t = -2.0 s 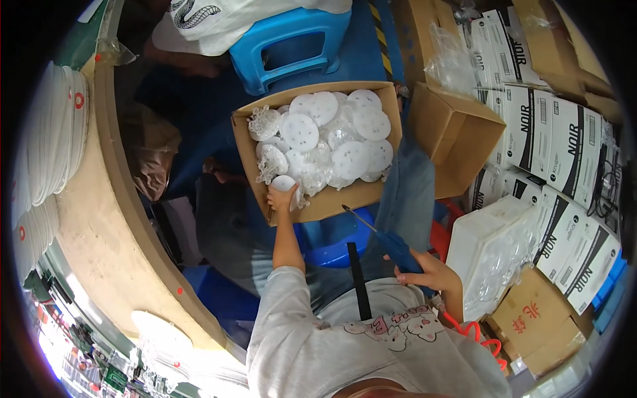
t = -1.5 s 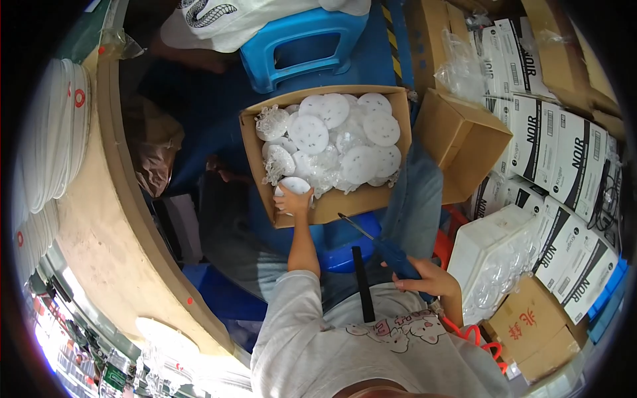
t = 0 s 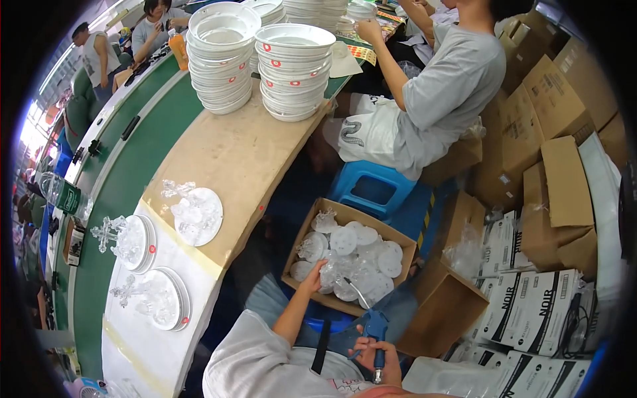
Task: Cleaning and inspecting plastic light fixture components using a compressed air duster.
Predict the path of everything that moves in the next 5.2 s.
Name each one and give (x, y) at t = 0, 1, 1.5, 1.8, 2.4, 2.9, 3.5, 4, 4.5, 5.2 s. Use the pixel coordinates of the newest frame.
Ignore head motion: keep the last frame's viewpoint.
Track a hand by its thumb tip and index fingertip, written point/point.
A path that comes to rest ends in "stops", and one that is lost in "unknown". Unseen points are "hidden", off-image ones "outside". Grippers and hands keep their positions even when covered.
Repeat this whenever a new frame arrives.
blue air duster gun with red hose: (376, 326) (366, 325) (367, 327) (367, 328) (356, 326) (357, 329) (404, 338) (372, 340) (371, 341) (397, 345)
clear ornament on white round base: (333, 273) (322, 263) (321, 270) (312, 263) (320, 266) (312, 257) (258, 175) (237, 169) (236, 177) (236, 177)
left hand: (325, 260)/(335, 261) (308, 248)/(319, 249) (311, 256)/(321, 256) (296, 251)/(310, 248) (306, 254)/(319, 251) (294, 249)/(309, 243) (228, 181)/(242, 154) (214, 182)/(209, 179) (304, 215)/(263, 200) (357, 295)/(371, 271)
right hand: (375, 346)/(359, 328) (359, 341)/(358, 333) (361, 344)/(359, 336) (362, 346)/(362, 337) (354, 343)/(355, 332) (358, 345)/(362, 334) (394, 352)/(393, 341) (362, 353)/(359, 345) (362, 353)/(359, 346) (389, 353)/(387, 348)

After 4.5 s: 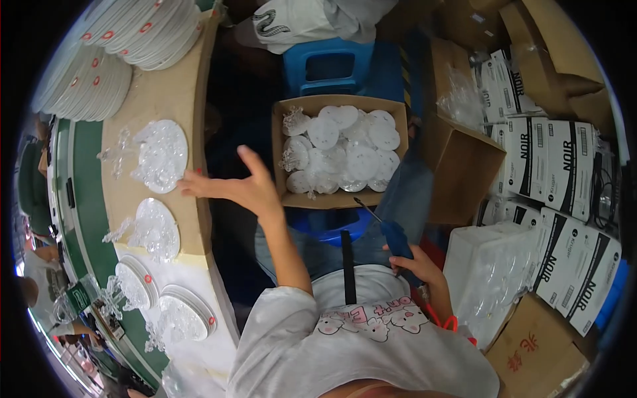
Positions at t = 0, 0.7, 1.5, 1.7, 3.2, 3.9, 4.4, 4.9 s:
blue air duster gun with red hose: (396, 241) (426, 232) (408, 227) (393, 224) (362, 245) (358, 244) stops
clear ornament on white round base: (362, 163) (361, 165) (347, 166) (340, 171) (331, 179) (320, 177) stops
left hand: (249, 146)/(193, 165) (365, 181)/(368, 152) (351, 158)/(326, 147) (325, 160)/(315, 154) (311, 166)/(322, 161) (300, 163)/(313, 156) unknown
right hand: (392, 258)/(385, 249) (420, 246)/(416, 239) (404, 244)/(397, 235) (392, 245)/(385, 235) (362, 266)/(357, 255) (359, 266)/(353, 255) stops

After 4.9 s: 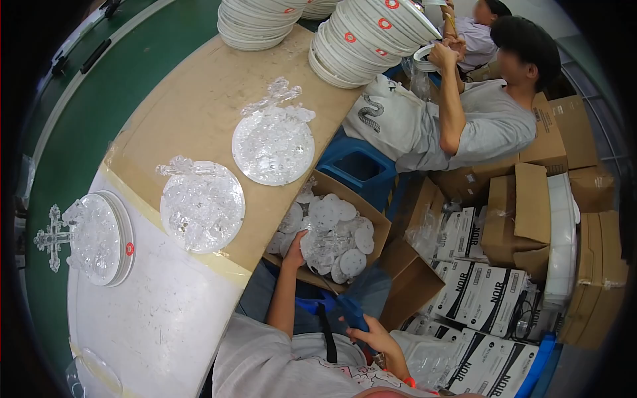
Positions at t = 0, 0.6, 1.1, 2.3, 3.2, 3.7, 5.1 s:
clear ornament on white round base: (320, 247) (315, 244) (308, 240) (301, 237) (294, 243) (298, 243) (292, 238)
left hand: (304, 230)/(315, 229) (299, 229)/(309, 227) (291, 227)/(302, 224) (286, 227)/(298, 224) (282, 234)/(292, 229) (285, 234)/(298, 230) (276, 228)/(290, 222)

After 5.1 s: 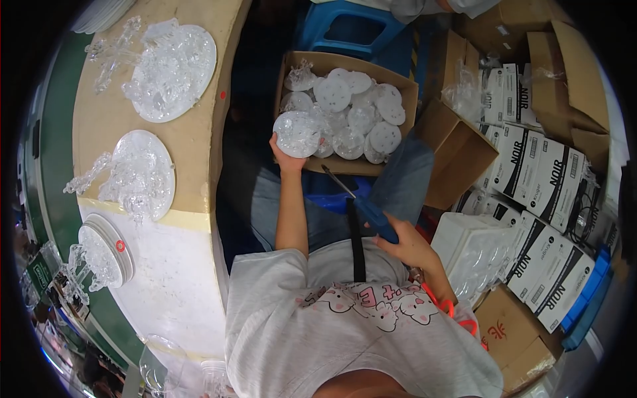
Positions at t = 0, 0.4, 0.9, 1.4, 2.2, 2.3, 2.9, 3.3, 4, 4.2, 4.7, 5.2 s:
blue air duster gun with red hose: (375, 218) (374, 220) (374, 218) (377, 220) (380, 219) (381, 216) (399, 206) (397, 208) (414, 211) (405, 190) (386, 131) (486, 225)
clear ornament on white round base: (297, 134) (295, 134) (291, 134) (290, 133) (286, 133) (288, 131) (311, 161) (225, 357) (44, 167) (69, 136) (76, 172) (81, 167)
left hand: (273, 132)/(289, 118) (272, 132)/(289, 116) (268, 134)/(283, 118) (268, 134)/(282, 117) (263, 135)/(277, 116) (264, 133)/(278, 114) (267, 157)/(293, 137) (121, 287)/(118, 225) (43, 180)/(48, 151) (58, 159)/(66, 136) (63, 192)/(69, 170) (63, 191)/(77, 179)
right hand: (375, 240)/(374, 225) (373, 242)/(372, 225) (374, 244)/(371, 226) (377, 243)/(373, 226) (379, 239)/(374, 223) (380, 238)/(375, 222) (395, 226)/(392, 216) (394, 228)/(390, 218) (409, 228)/(407, 219) (402, 211)/(400, 202) (389, 160)/(390, 142) (475, 244)/(469, 220)

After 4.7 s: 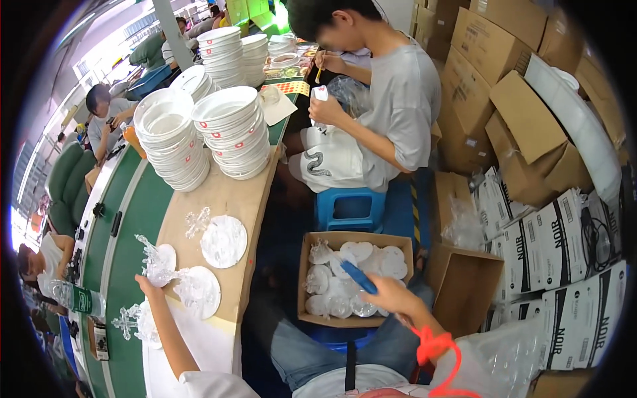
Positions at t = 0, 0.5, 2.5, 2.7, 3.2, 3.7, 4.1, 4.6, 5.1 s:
blue air duster gun with red hose: (358, 278) (457, 324) (389, 294) (394, 288) (386, 289) (385, 287) (392, 303) (584, 311) (517, 358)
left hand: (135, 270)/(143, 261) (135, 270)/(146, 271) (382, 264)/(401, 271) (385, 261)/(405, 265) (379, 261)/(397, 269) (379, 261)/(398, 267) (390, 275)/(405, 282) (370, 287)/(380, 274) (318, 278)/(318, 276)
right hand: (361, 297)/(365, 285) (446, 342)/(442, 327) outside outside outside outside (418, 327)/(393, 317) (559, 340)/(562, 310) (504, 383)/(502, 362)

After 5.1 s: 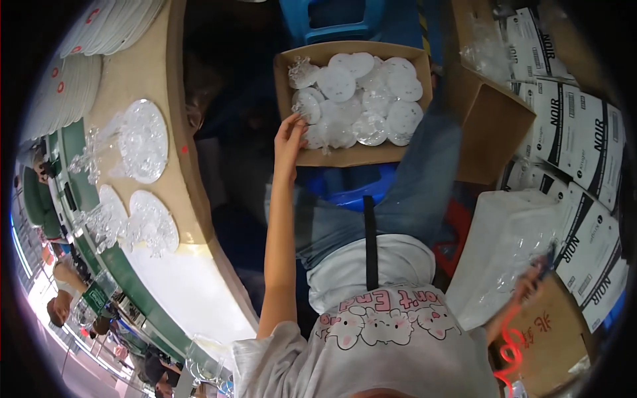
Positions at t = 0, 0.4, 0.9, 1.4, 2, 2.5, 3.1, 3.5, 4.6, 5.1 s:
blue air duster gun with red hose: (544, 265) (426, 188) (436, 159) (430, 157) (414, 158) (386, 204) (390, 205) (411, 204) (381, 207) (390, 214)
clear ornament on white round base: (337, 84) (337, 84) (336, 84) (335, 82) (308, 99) (306, 112) (302, 112) (300, 120) (301, 121) (292, 126)
left hand: (297, 122)/(298, 116) (346, 99)/(307, 94) (359, 98)/(324, 74) (356, 97)/(325, 70) (292, 107)/(304, 92) (278, 115)/(300, 94) (275, 114)/(296, 95) (269, 124)/(289, 103) (280, 120)/(295, 107) (265, 133)/(283, 111)
right hand: (526, 287)/(529, 258) (430, 226)/(421, 198) (434, 191)/(425, 169) (430, 191)/(421, 169) (426, 210)/(400, 179) (393, 234)/(389, 218) (395, 233)/(391, 220) (412, 230)/(409, 216) (392, 231)/(388, 219) (397, 239)/(393, 227)

